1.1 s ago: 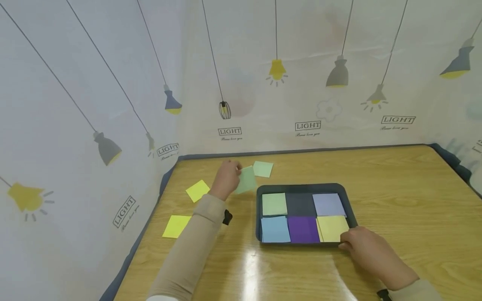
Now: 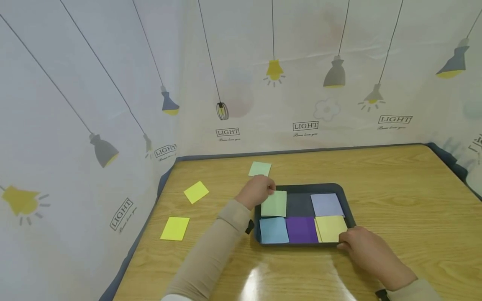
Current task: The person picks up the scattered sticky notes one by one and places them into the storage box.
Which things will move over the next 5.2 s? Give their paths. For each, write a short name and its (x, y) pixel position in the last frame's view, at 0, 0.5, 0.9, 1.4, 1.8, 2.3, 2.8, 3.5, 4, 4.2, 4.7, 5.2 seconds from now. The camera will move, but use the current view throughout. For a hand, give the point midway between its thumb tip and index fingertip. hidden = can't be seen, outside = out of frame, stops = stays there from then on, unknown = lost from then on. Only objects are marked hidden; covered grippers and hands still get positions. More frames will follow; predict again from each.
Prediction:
light green sticky note: (260, 169) (260, 169) (260, 169) (260, 169) (260, 169) (260, 169) (260, 169) (260, 169) (262, 171) (263, 170) (263, 170) (271, 175)
left hand: (273, 188) (271, 194) (272, 195) (273, 196) (272, 190) (261, 176) (264, 173) (264, 175) (260, 175) (263, 173) (271, 173) (266, 174)

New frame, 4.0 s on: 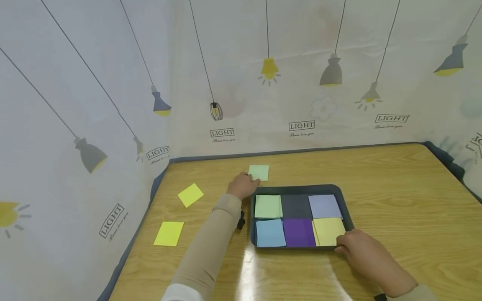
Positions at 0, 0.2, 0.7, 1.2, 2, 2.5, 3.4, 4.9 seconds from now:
light green sticky note: (258, 172) (259, 172) (259, 171) (267, 177) (252, 176) (248, 175) (249, 187) (268, 201)
left hand: (256, 176) (259, 174) (267, 175) (262, 175) (245, 170) (252, 175) (245, 177) (272, 183)

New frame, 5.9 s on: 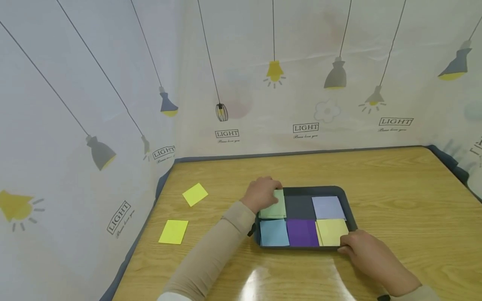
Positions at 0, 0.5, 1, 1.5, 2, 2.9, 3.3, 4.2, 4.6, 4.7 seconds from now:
left hand: (278, 193) (277, 196) (277, 196) (269, 193) (245, 191) (203, 190) stops

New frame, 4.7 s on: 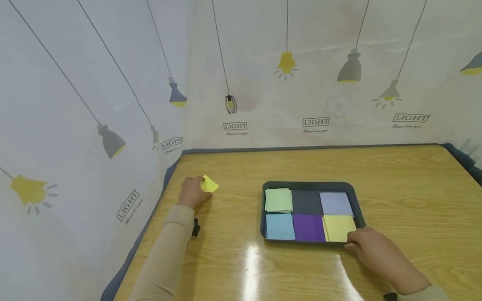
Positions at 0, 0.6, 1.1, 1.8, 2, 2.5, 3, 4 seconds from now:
bright yellow sticky note: (209, 185) (219, 187) (229, 184) (254, 180) (261, 178) (283, 188) (301, 199) (310, 199)
left hand: (210, 184) (213, 179) (227, 177) (248, 173) (254, 172) (276, 184) (298, 192) (300, 197)

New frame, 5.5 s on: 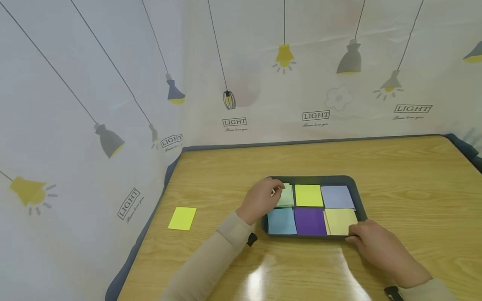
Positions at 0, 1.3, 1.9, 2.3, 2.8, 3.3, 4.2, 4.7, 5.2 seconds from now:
bright yellow sticky note: (182, 218) (182, 218) (182, 218) (182, 218) (186, 219) (185, 219) (193, 213) (213, 206) (237, 199)
left hand: (281, 188) (225, 198) (206, 198) (201, 202) (195, 205) (193, 208) (199, 201) (217, 192) (236, 185)

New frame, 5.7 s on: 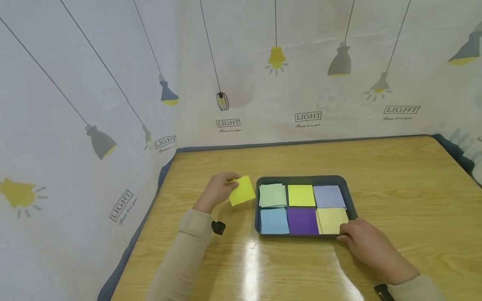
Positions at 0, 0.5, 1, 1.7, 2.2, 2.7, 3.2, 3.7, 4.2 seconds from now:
bright yellow sticky note: (242, 191) (261, 188) (283, 193) (297, 194) (302, 194) (303, 194) (304, 194) (304, 195) hidden
left hand: (241, 179) (260, 176) (281, 180) (294, 184) (298, 183) stops

